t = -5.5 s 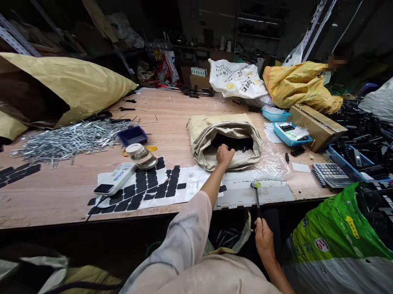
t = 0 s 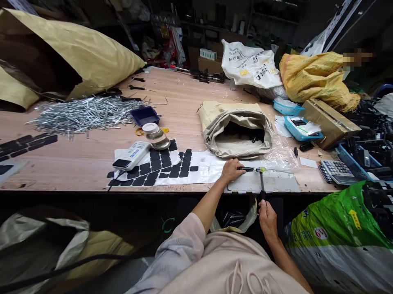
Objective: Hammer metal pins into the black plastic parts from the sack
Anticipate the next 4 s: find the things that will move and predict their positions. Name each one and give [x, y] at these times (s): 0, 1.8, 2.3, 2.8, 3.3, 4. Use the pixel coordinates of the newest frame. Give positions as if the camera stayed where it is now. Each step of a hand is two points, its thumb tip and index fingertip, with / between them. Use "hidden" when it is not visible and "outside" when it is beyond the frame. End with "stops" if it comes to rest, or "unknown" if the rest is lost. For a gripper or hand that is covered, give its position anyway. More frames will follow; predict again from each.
small hammer with yellow-green head: [263, 185] [262, 188] [263, 187] [263, 187] [259, 181] [270, 182]
left hand: [245, 171]/[246, 168] [228, 132]/[226, 131] [253, 172]/[251, 168] [245, 170]/[246, 168] stops
right hand: [262, 200]/[257, 206] [262, 202]/[258, 208] [263, 202]/[258, 207] [265, 201]/[259, 207] [261, 194]/[257, 202] [270, 194]/[265, 201]

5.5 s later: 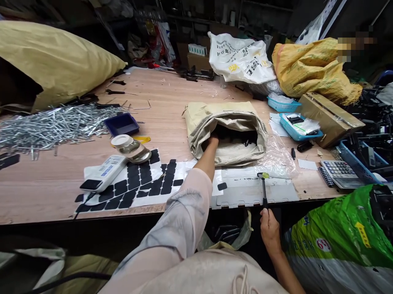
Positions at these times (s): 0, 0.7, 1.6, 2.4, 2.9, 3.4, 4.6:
small hammer with yellow-green head: [265, 194] [265, 193] [253, 190] [264, 192] [264, 192] [263, 193] [255, 190]
black plastic part: hidden [241, 173] [239, 173] [242, 175] [235, 213] hidden hidden
right hand: [265, 210]/[261, 216] [266, 209]/[261, 213] [256, 205]/[252, 212] [266, 208]/[261, 214] [266, 208]/[260, 215] [265, 208]/[259, 215] [258, 206]/[254, 212]

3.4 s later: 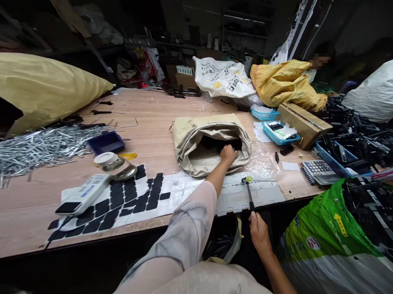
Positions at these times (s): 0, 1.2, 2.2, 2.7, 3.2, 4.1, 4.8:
small hammer with yellow-green head: [251, 198] [243, 195] [252, 196] [252, 196] [250, 197] [251, 196] [241, 193]
left hand: [235, 151]/[233, 151] [227, 184]/[228, 180] [226, 187]/[227, 183] [224, 211]/[227, 206] [222, 151]/[219, 150] [226, 183]/[228, 179] [227, 183]/[229, 179]
right hand: [253, 213]/[249, 221] [245, 211]/[243, 218] [254, 210]/[251, 219] [254, 211]/[251, 220] [253, 211]/[250, 221] [254, 211]/[250, 220] [243, 210]/[241, 217]

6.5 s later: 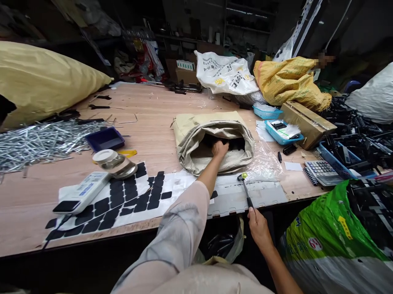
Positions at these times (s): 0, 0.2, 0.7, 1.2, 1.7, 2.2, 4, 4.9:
black plastic part: hidden hidden [228, 168] [229, 182] [229, 182] [229, 181] hidden hidden

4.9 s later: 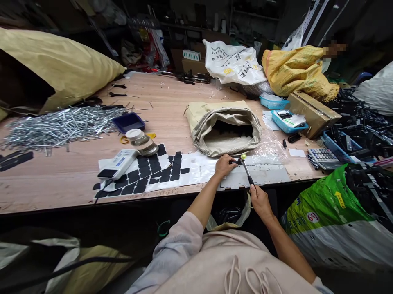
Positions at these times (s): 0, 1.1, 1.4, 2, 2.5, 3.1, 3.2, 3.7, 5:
black plastic part: [235, 162] [237, 178] [235, 208] hidden hidden hidden hidden hidden hidden
left hand: [237, 164]/[236, 162] [237, 181]/[236, 178] [240, 210]/[240, 207] [222, 128]/[221, 128] [222, 136]/[222, 134] [236, 162]/[235, 160] [236, 162]/[235, 160] [236, 162]/[235, 160] [228, 206]/[230, 201]

